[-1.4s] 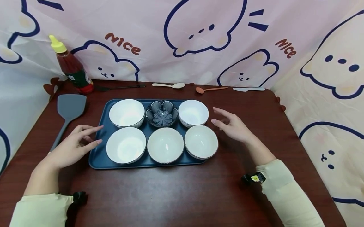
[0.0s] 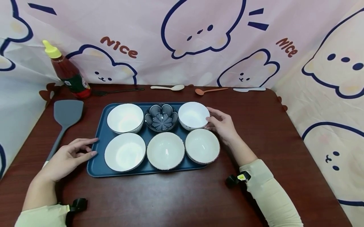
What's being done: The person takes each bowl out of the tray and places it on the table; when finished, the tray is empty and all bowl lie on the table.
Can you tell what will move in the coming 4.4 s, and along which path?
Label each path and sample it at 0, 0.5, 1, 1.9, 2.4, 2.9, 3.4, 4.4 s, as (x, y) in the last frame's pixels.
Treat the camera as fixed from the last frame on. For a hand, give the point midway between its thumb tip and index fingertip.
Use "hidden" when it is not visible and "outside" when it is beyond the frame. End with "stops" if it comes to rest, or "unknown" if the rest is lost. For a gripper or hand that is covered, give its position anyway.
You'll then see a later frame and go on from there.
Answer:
small white bowl: (194, 116) (210, 105) (215, 106) stops
small cream patterned bowl: (202, 146) (202, 146) (202, 146) (202, 146) (202, 146) (202, 146) (202, 146) (221, 139)
right hand: (203, 113) (219, 104) (223, 105) (228, 109) (227, 121) (215, 137) (209, 141) (229, 135)

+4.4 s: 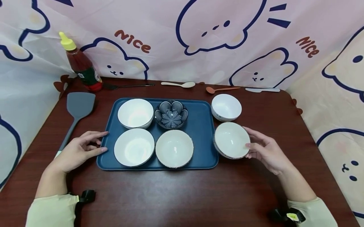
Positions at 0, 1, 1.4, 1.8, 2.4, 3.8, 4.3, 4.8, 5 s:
small cream patterned bowl: (232, 141) (263, 115) (258, 110) stops
right hand: (240, 136) (272, 115) (266, 110) (263, 109) (269, 110) (199, 109) (182, 109) stops

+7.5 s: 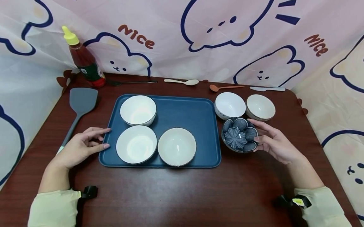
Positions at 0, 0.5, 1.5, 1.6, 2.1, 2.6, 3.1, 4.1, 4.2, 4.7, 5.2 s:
large cream bowl with speckled rim: (177, 147) (177, 147) (177, 147) (177, 147) (177, 147) (177, 147) (177, 147) (181, 147) (185, 146) (211, 138) (239, 124)
right hand: (249, 129) (247, 128) (249, 133) (249, 133) (227, 132) (200, 138) (188, 138) (190, 138) (194, 136) (221, 129) (248, 117)

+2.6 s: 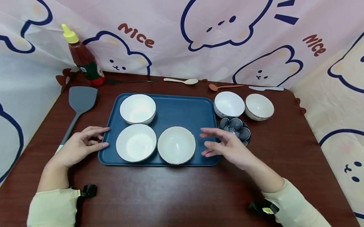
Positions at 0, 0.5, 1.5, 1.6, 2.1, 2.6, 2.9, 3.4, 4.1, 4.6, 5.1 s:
large cream bowl with speckled rim: (176, 146) (176, 146) (181, 145) (185, 144) (211, 137) (238, 123) (254, 121) (274, 122) (274, 133) (270, 135) (267, 135)
right hand: (200, 136) (188, 137) (190, 136) (194, 135) (221, 127) (247, 116) (264, 115) (283, 117) (283, 126) (279, 128) (275, 129)

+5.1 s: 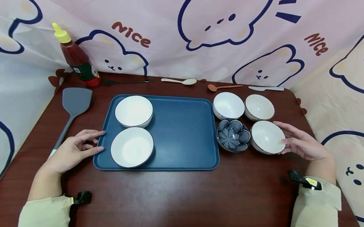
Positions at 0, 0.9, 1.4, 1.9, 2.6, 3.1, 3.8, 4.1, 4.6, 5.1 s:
white bowl with dark rim: (134, 112) (134, 112) (134, 112) (134, 112) (134, 112) (134, 112) (139, 111) (146, 111) (169, 111) (189, 131)
right hand: (275, 131) (276, 116) (252, 114) (215, 111) (166, 105) (146, 105) (149, 105) (157, 104) (181, 105) (201, 122)

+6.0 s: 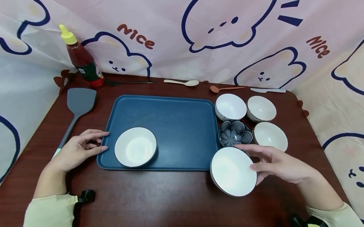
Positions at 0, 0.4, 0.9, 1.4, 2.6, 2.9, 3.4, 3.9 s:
white bowl with dark rim: (234, 172) (241, 178) stops
right hand: (239, 157) (246, 162) (248, 162) (247, 160) (238, 139) (219, 136) (190, 134) (167, 132)

